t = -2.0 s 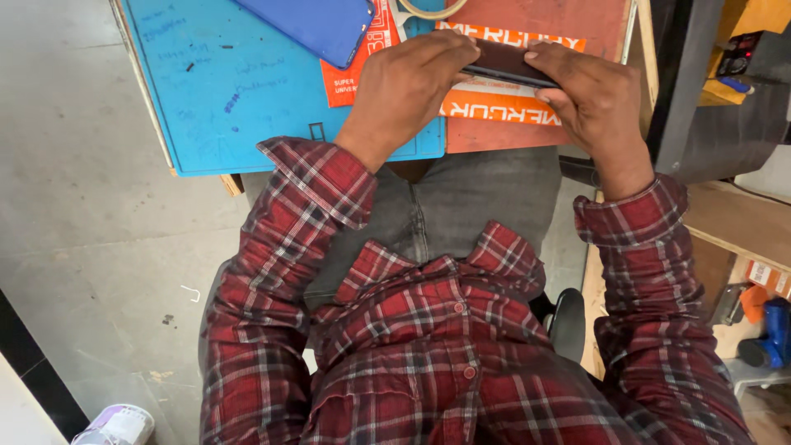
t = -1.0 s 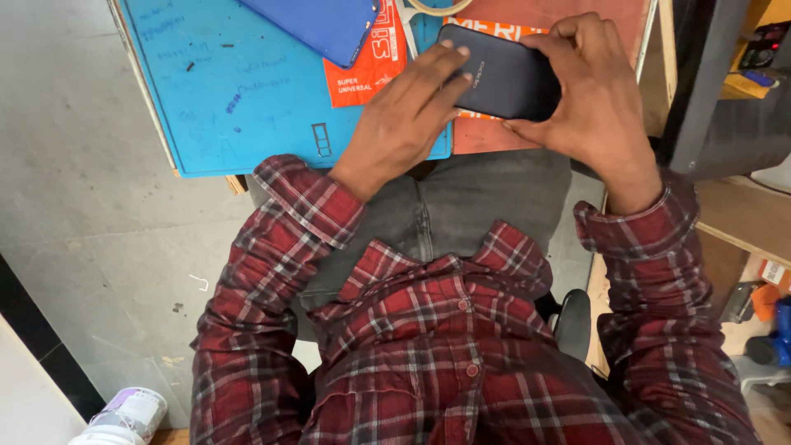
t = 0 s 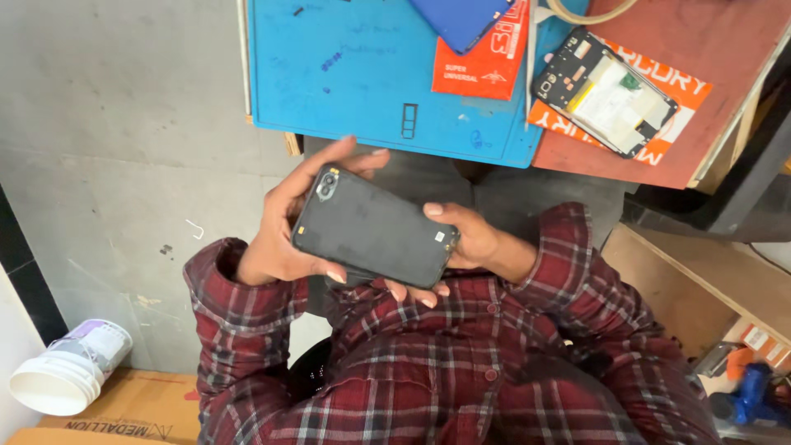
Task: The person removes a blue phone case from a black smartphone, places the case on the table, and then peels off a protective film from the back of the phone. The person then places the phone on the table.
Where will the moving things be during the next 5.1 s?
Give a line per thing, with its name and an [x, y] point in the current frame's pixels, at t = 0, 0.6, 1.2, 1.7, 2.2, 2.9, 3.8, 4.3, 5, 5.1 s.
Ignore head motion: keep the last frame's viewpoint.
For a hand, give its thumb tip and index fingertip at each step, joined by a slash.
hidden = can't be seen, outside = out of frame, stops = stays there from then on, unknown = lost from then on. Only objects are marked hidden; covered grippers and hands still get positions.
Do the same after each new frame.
black phone back cover: [374, 229] [311, 128] [319, 117] [326, 125] [322, 125] [322, 116] [321, 103] [322, 92] [340, 102] [340, 101]
left hand: [345, 281]/[351, 140] [294, 153]/[254, 83] [319, 164]/[264, 83] [342, 163]/[281, 92] [340, 161]/[281, 91] [329, 148]/[272, 96] [334, 138]/[267, 86] [314, 129]/[263, 78] [304, 137]/[292, 116] [306, 136]/[292, 113]
right hand: [430, 204]/[402, 259] [379, 29]/[376, 12] [348, 14]/[352, 8] [319, 83]/[323, 80] [314, 89]/[321, 83] [330, 79]/[315, 74] [357, 69]/[331, 56] [341, 95]/[342, 90] [354, 135]/[334, 133] [349, 136]/[332, 132]

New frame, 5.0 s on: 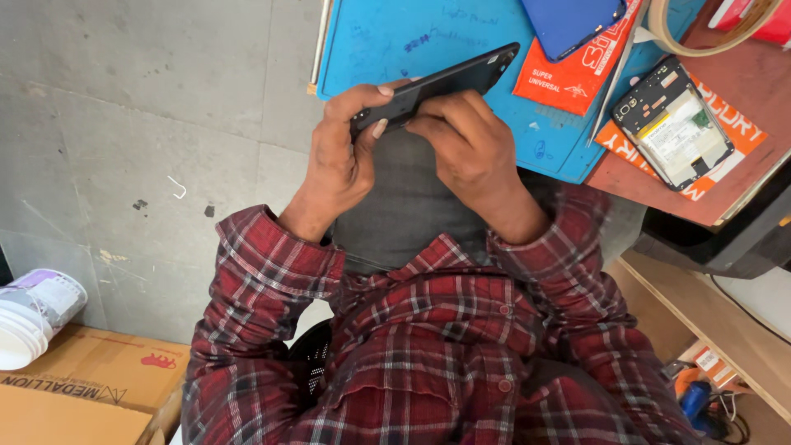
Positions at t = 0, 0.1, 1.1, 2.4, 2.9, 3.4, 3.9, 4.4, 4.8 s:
black phone back cover: [433, 89] [431, 87] [426, 79] [417, 77] [418, 75] [402, 95] [387, 85] [391, 71] [391, 73]
left hand: [376, 118]/[383, 94] [377, 117]/[383, 92] [377, 115]/[370, 75] [377, 110]/[359, 67] [377, 110]/[360, 64] [357, 113]/[351, 68] [351, 106]/[336, 58] stops
right hand: [431, 126]/[414, 120] [426, 125]/[413, 119] [401, 125]/[401, 111] [410, 130]/[397, 122] [403, 130]/[396, 125] [470, 16]/[484, 4] unknown

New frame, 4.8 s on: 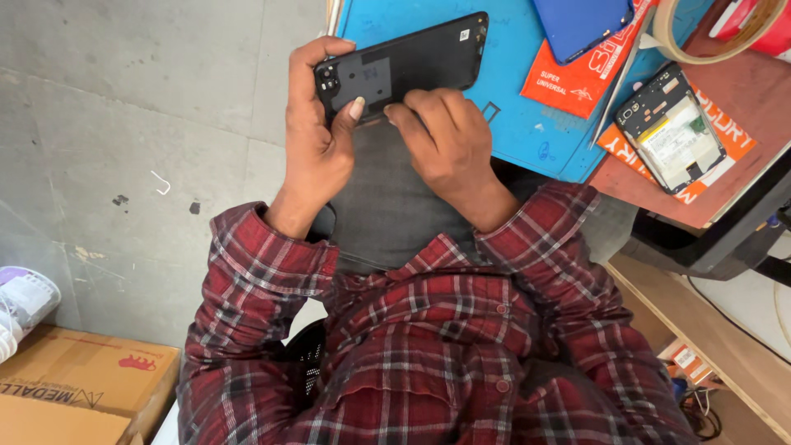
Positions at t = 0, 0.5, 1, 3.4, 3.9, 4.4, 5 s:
black phone back cover: [400, 68] [401, 69] [402, 67] [392, 91] [398, 107] stops
left hand: [360, 101]/[345, 56] [360, 98]/[344, 55] [360, 99]/[345, 56] [354, 106]/[336, 35] [364, 115]/[351, 47] stops

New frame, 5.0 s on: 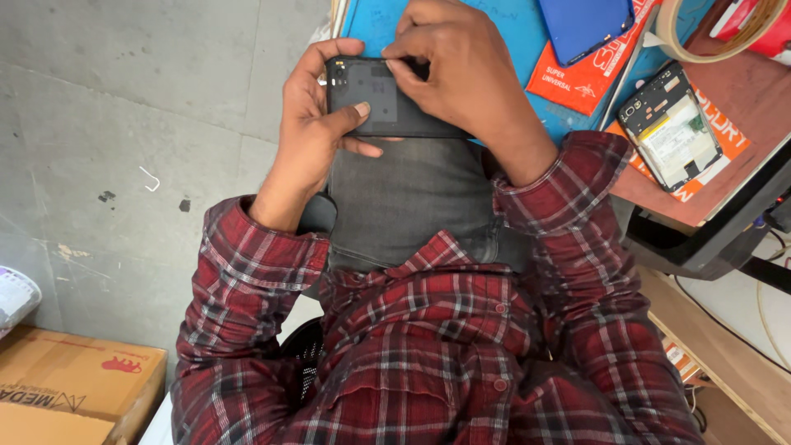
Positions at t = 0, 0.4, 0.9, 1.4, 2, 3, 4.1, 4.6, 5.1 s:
black phone back cover: [403, 99] [404, 98] [402, 98] [405, 98] [405, 96] [407, 97] [446, 161] [478, 260] [479, 277]
left hand: [365, 106]/[357, 42] [363, 106]/[357, 42] [363, 106]/[356, 39] [364, 104]/[357, 37] [369, 82]/[361, 45] [367, 82]/[361, 42] [411, 148]/[412, 99] [450, 248]/[461, 206] [454, 265]/[471, 225]
right hand: [398, 64]/[396, 56] [394, 60]/[404, 55] [385, 59]/[394, 52] [396, 58]/[396, 47] [400, 65]/[398, 51] [391, 67]/[386, 45] [442, 129]/[458, 126] [480, 228]/[492, 232] [490, 251]/[498, 250]

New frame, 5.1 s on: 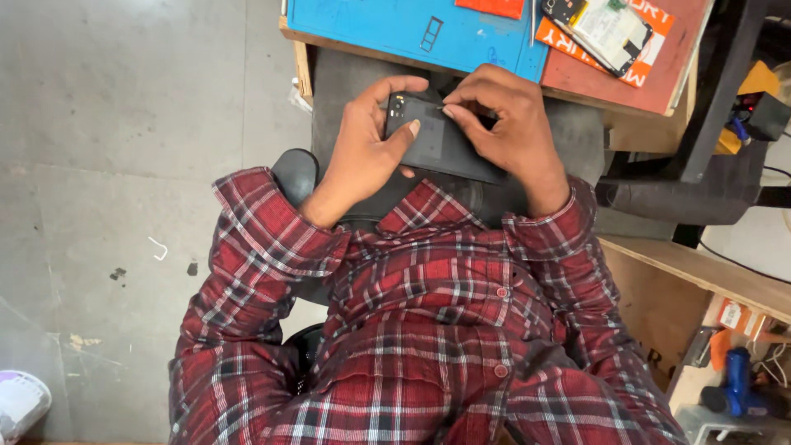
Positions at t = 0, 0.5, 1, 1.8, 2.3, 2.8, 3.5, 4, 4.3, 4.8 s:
black phone back cover: [445, 138] [446, 146] [448, 145] [429, 172] [429, 172] [429, 170] [431, 170] [424, 176] [423, 174] [435, 171]
left hand: [418, 128]/[422, 82] [422, 133]/[427, 87] [423, 134]/[429, 93] [406, 134]/[394, 137] [402, 136]/[391, 140] [401, 136]/[388, 141] [405, 137]/[388, 141] [409, 136]/[395, 139] [402, 135]/[386, 138] [408, 119]/[393, 139]
right hand: [448, 108]/[453, 100] [448, 111]/[449, 100] [448, 114]/[448, 102] [430, 142]/[427, 130] [422, 143]/[422, 135] [425, 144]/[424, 136] [429, 141]/[429, 137] [444, 140]/[433, 133] [440, 146]/[430, 141] [446, 143]/[439, 140]

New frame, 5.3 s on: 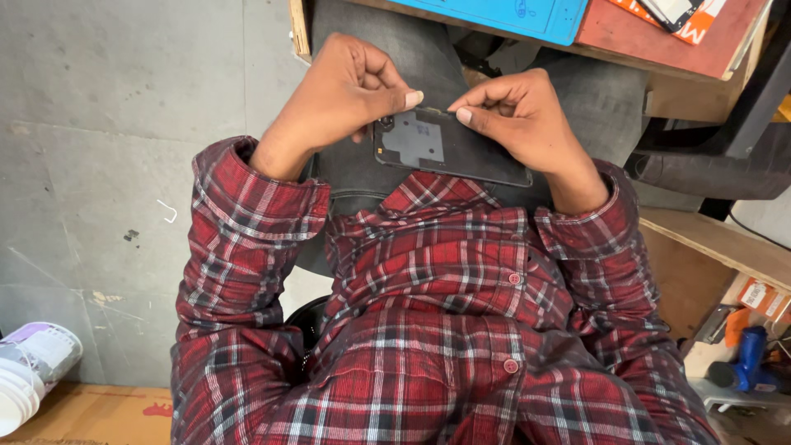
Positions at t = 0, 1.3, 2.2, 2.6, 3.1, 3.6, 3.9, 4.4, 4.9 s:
black phone back cover: [450, 145] [570, 21] [591, 16] [598, 7] [628, 1] outside outside outside outside
left hand: [416, 96]/[400, 107] [608, 43]/outside [597, 69]/[624, 27] [597, 62]/[623, 17] [576, 22]/outside outside outside outside outside
right hand: [460, 113]/[454, 110] [596, 73]/[556, 45] [587, 81]/[561, 58] [593, 72]/[569, 44] [625, 52]/[598, 22] outside [681, 4]/outside [590, 24]/[598, 9] [579, 12]/[588, 7]

